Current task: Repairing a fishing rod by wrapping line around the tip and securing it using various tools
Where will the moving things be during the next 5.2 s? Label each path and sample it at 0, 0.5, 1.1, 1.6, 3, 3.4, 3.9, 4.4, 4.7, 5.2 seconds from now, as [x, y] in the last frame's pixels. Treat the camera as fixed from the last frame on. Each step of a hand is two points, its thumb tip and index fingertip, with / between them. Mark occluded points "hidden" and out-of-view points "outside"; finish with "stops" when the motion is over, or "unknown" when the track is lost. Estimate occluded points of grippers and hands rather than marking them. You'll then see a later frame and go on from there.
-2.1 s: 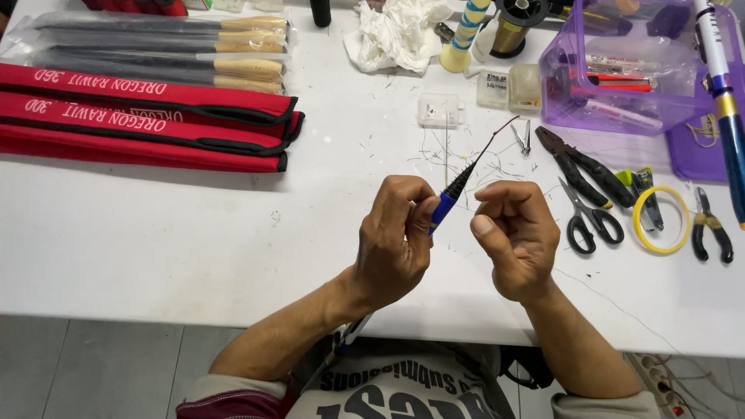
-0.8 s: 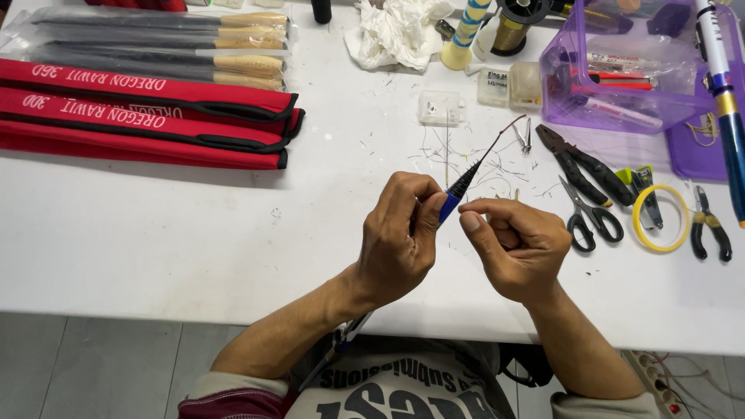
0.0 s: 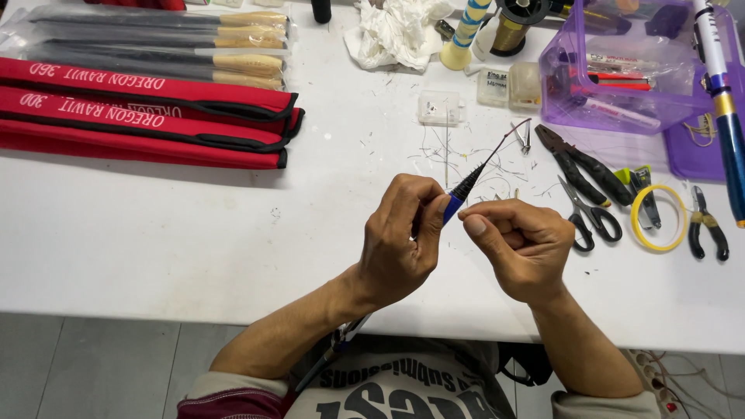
blue and white telescopic fishing rod: [451, 208] [452, 208] [454, 218] [460, 215] [429, 193] [435, 194] [444, 191] [442, 195] [445, 195] [450, 194]
thin wrapping thread: [460, 213] [463, 212] [471, 208] [475, 207] [495, 211] stops
left hand: [441, 197]/[444, 201] [442, 198]/[445, 202] [442, 196]/[450, 202] [451, 212]/[451, 196] [438, 204]/[430, 175] [439, 214]/[432, 178] [432, 207]/[448, 173] [444, 216]/[451, 180] [443, 215]/[455, 182] [438, 209]/[463, 180]
right hand: [470, 219]/[466, 215] [474, 217]/[469, 213] [476, 210]/[469, 206] [477, 208]/[470, 201] [536, 232]/[530, 236] [553, 226]/[551, 230] [544, 220]/[543, 224] [543, 222]/[542, 228] [548, 222]/[546, 226] [541, 226]/[539, 232]

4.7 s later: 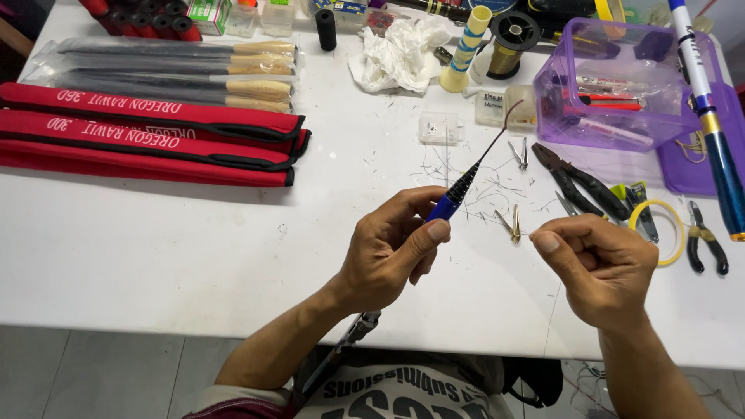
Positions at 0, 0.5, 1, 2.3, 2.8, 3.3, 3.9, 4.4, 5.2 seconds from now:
left hand: [441, 228]/[452, 197] [436, 222]/[459, 196] [439, 223]/[468, 218] [443, 226]/[451, 207] [437, 225]/[462, 207] [435, 222]/[467, 225] [454, 242]/[447, 208] [445, 228]/[467, 220] [468, 223]/[440, 250]
right hand: [542, 235]/[541, 239] [536, 239]/[535, 244] [536, 243]/[535, 248] [535, 248]/[533, 250] [538, 243]/[536, 247] [541, 244]/[540, 249] [542, 244]/[540, 250] [535, 246]/[533, 249] [518, 241]/[517, 250]

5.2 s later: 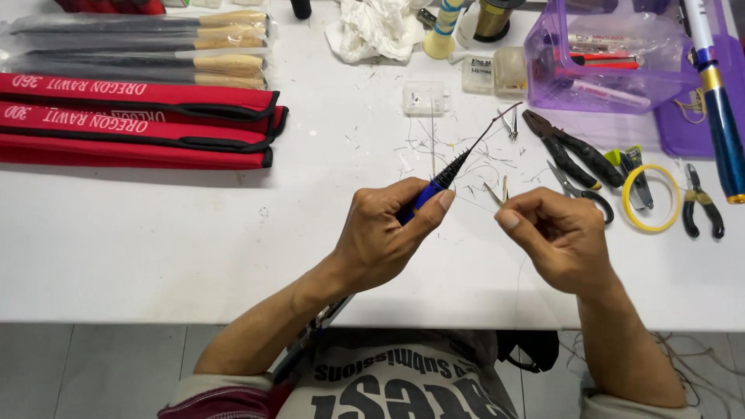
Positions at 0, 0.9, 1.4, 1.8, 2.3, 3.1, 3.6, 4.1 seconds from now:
blue and white telescopic fishing rod: [428, 194] [428, 177] [433, 183] [438, 179] [453, 176] stops
brass-colored nail clipper: [499, 193] [526, 146] [467, 141] [512, 147] [527, 184] [508, 185] [502, 189] [500, 187]
thin wrapping thread: [476, 205] [455, 243] [456, 246] [463, 252] [465, 259] stops
left hand: [447, 198]/[420, 228] [434, 188]/[406, 188] [440, 193]/[413, 192] [453, 187]/[423, 196] [466, 181]/[441, 199] [464, 180]/[446, 192] stops
right hand: [505, 215]/[504, 225] [480, 199]/[525, 151] [445, 181]/[470, 153] [464, 183]/[514, 156] [539, 210]/[582, 175] [495, 217]/[546, 186] [490, 220]/[537, 194] [491, 213]/[534, 194]

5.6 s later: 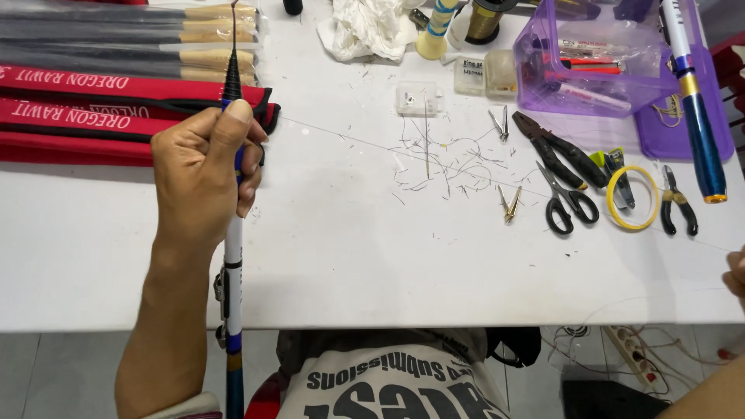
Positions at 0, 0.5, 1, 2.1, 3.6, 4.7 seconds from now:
blue and white telescopic fishing rod: [236, 163] [259, 146] [353, 158] [398, 173] [401, 168] [406, 169]
thin wrapping thread: hidden hidden [510, 236] [453, 186] [461, 185] [459, 182]
left hand: [245, 101]/[258, 148] [268, 94]/[281, 142] [378, 134]/[386, 166] [425, 182]/[393, 176] [421, 186]/[397, 172] [399, 163]/[426, 182]

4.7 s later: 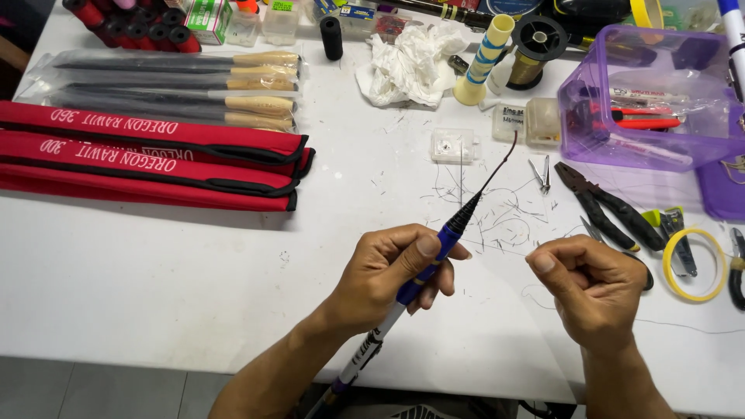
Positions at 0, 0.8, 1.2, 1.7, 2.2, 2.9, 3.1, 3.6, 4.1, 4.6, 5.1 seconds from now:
blue and white telescopic fishing rod: [442, 244] [440, 244] [441, 243] [440, 244] [444, 246] [452, 245] [455, 247] [453, 246] [453, 251] [458, 255] [476, 275]
thin wrapping thread: [498, 249] [495, 250] [495, 248] [494, 250] [496, 251] [498, 252] [497, 253] [499, 254] [497, 257] [499, 260] [509, 265]
left hand: [436, 241]/[463, 258] [453, 259]/[438, 253] [453, 266]/[437, 243] [457, 266]/[436, 244] [453, 266]/[447, 246] [451, 250]/[469, 261] [451, 251]/[464, 250] [452, 257]/[462, 255] [462, 266]/[447, 259] [465, 270]/[456, 261] [468, 274]/[492, 283]

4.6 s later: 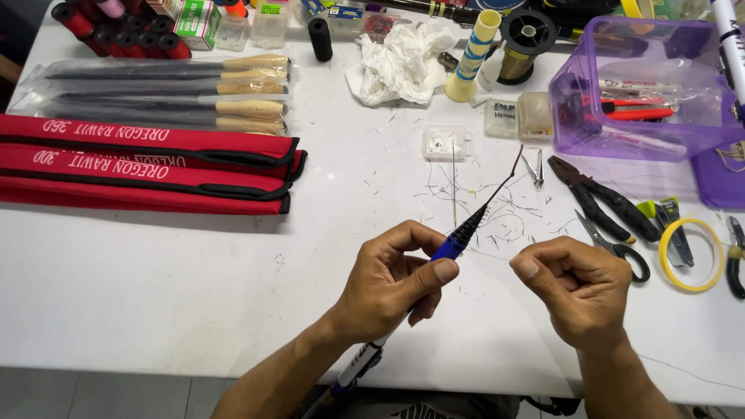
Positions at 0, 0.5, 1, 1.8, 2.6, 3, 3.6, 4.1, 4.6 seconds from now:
blue and white telescopic fishing rod: [446, 253] [464, 272] [461, 275] [435, 253] [430, 256] [436, 254] [440, 253] [431, 248] [427, 263]
thin wrapping thread: [490, 256] [499, 261] [491, 284] [486, 257] [488, 256] [489, 257] [488, 258] [484, 265] [469, 269]
left hand: [453, 268]/[444, 259] [456, 272]/[481, 280] [470, 292]/[470, 279] [444, 269]/[432, 263] [445, 280]/[430, 256] [425, 252]/[464, 255] [438, 257]/[462, 264] [437, 241]/[450, 269] [430, 243]/[448, 278]
right hand: [521, 262]/[520, 268] [526, 254]/[514, 258] [514, 290]/[508, 290] [519, 266]/[522, 265] [523, 264]/[526, 265] [522, 262]/[526, 265] [518, 265]/[521, 266] [517, 280]/[519, 283] [489, 292]/[493, 287]

